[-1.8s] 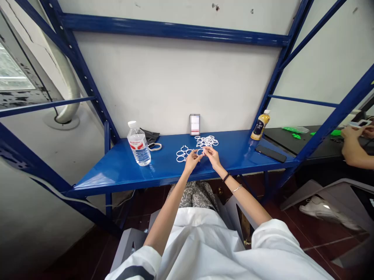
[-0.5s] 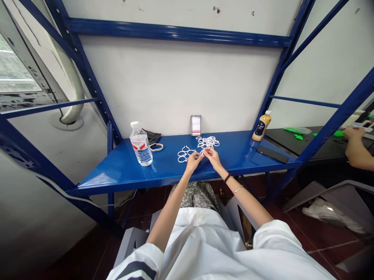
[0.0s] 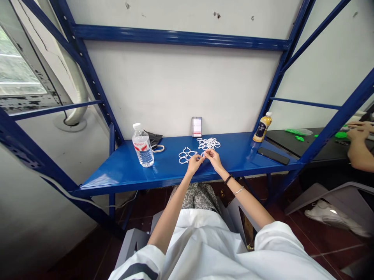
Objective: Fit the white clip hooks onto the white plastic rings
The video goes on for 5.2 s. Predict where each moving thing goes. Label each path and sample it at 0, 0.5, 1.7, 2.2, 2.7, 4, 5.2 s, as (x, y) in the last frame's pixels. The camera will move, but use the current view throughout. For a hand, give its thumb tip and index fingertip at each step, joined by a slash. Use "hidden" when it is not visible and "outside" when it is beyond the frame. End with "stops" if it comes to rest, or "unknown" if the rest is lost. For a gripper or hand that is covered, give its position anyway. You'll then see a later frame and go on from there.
left hand: (206, 156)/(203, 160) (205, 155)/(204, 160) (206, 157)/(203, 160) (206, 155)/(203, 160) (200, 151)/(201, 159) (206, 157)/(202, 152) (201, 153)/(200, 150)

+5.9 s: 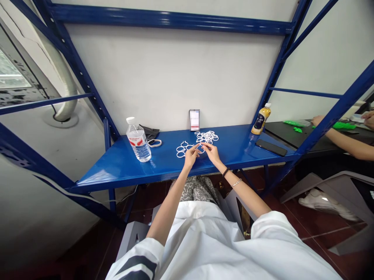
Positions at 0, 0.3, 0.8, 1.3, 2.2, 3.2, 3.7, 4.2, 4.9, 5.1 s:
white plastic ring with clip hook: (200, 149) (201, 149) (201, 149) (201, 150) (202, 155) (200, 156) (200, 158) (198, 164) stops
right hand: (203, 146)/(200, 143) (203, 146)/(200, 145) (203, 146)/(200, 145) (202, 147)/(200, 145) (205, 152)/(206, 152) (203, 155)/(207, 155) (202, 156)/(206, 156) (201, 163)/(203, 161) (202, 163)/(205, 164) (202, 164)/(202, 161)

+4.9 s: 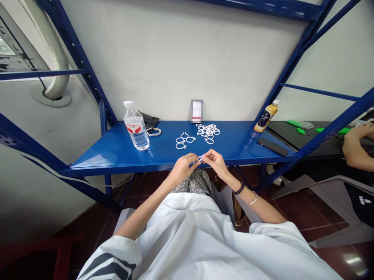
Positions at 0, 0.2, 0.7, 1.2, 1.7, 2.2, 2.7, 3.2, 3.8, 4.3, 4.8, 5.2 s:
white plastic ring with clip hook: (197, 160) (198, 159) (199, 162) (199, 163) (197, 159) (193, 155) (192, 160) (191, 158) (193, 149) (192, 147) (194, 154) (191, 153)
left hand: (201, 161)/(200, 163) (201, 159)/(201, 163) (202, 162)/(202, 165) (202, 162)/(200, 166) (201, 155)/(197, 158) (195, 151)/(191, 153) (197, 156)/(190, 157) (196, 154)/(190, 157) (191, 152)/(191, 144) (188, 150)/(189, 137) (191, 153)/(196, 148) (188, 150)/(194, 144)
right hand: (202, 157)/(205, 158) (203, 158)/(203, 155) (204, 159)/(203, 161) (206, 163)/(205, 168) (199, 157)/(201, 162) (193, 152)/(196, 158) (192, 158)/(195, 163) (191, 156)/(194, 161) (196, 144)/(194, 141) (195, 146)/(192, 139) (193, 150)/(192, 147) (191, 150)/(189, 143)

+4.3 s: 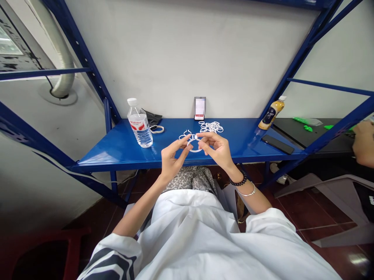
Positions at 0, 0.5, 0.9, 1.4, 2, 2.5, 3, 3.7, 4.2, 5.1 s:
left hand: (191, 148)/(192, 135) (194, 151)/(200, 145) (191, 148)/(197, 141) (191, 148)/(195, 139) (196, 151)/(201, 144) (193, 150)/(200, 142) (193, 150)/(200, 142) (192, 148)/(197, 137) (196, 152)/(193, 135) (196, 150)/(193, 134)
right hand: (198, 143)/(195, 137) (196, 147)/(195, 144) (195, 148)/(192, 140) (196, 143)/(193, 141) (196, 145)/(197, 143) (197, 145)/(193, 142) (198, 145)/(192, 143) (198, 144)/(194, 137) (200, 146)/(199, 142) (198, 145)/(197, 144)

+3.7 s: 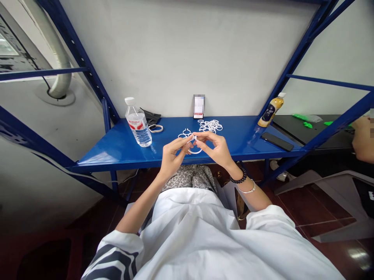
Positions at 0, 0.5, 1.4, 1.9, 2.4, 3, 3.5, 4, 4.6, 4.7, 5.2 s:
left hand: (190, 146)/(195, 135) (194, 150)/(191, 134) (195, 148)/(191, 132) (197, 152)/(190, 136) (198, 153)/(190, 138) (195, 150)/(191, 133) (196, 152)/(191, 134) (199, 154)/(193, 137) (196, 151)/(190, 134) stops
right hand: (197, 142)/(192, 135) (198, 144)/(197, 140) (197, 144)/(196, 142) (197, 142)/(197, 143) (198, 143)/(198, 144) (198, 143)/(195, 139) (201, 144)/(199, 143) (201, 144)/(200, 147) (200, 144)/(198, 143) (199, 144)/(197, 143) (193, 150)/(192, 148)

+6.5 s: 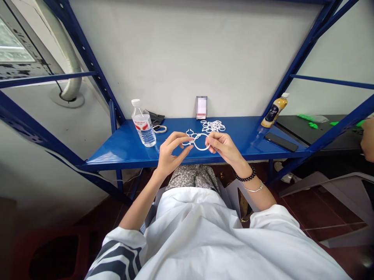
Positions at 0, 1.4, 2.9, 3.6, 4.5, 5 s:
white plastic ring with clip hook: (202, 142) (204, 147) (205, 152) (203, 143) stops
left hand: (192, 145)/(194, 141) (191, 149)/(194, 147) (196, 153)/(198, 151) (192, 145)/(195, 142) (191, 147)/(191, 148) (193, 147)/(194, 144)
right hand: (206, 139)/(207, 146) (198, 154)/(196, 139) (201, 156)/(197, 148) (198, 150)/(197, 138) stops

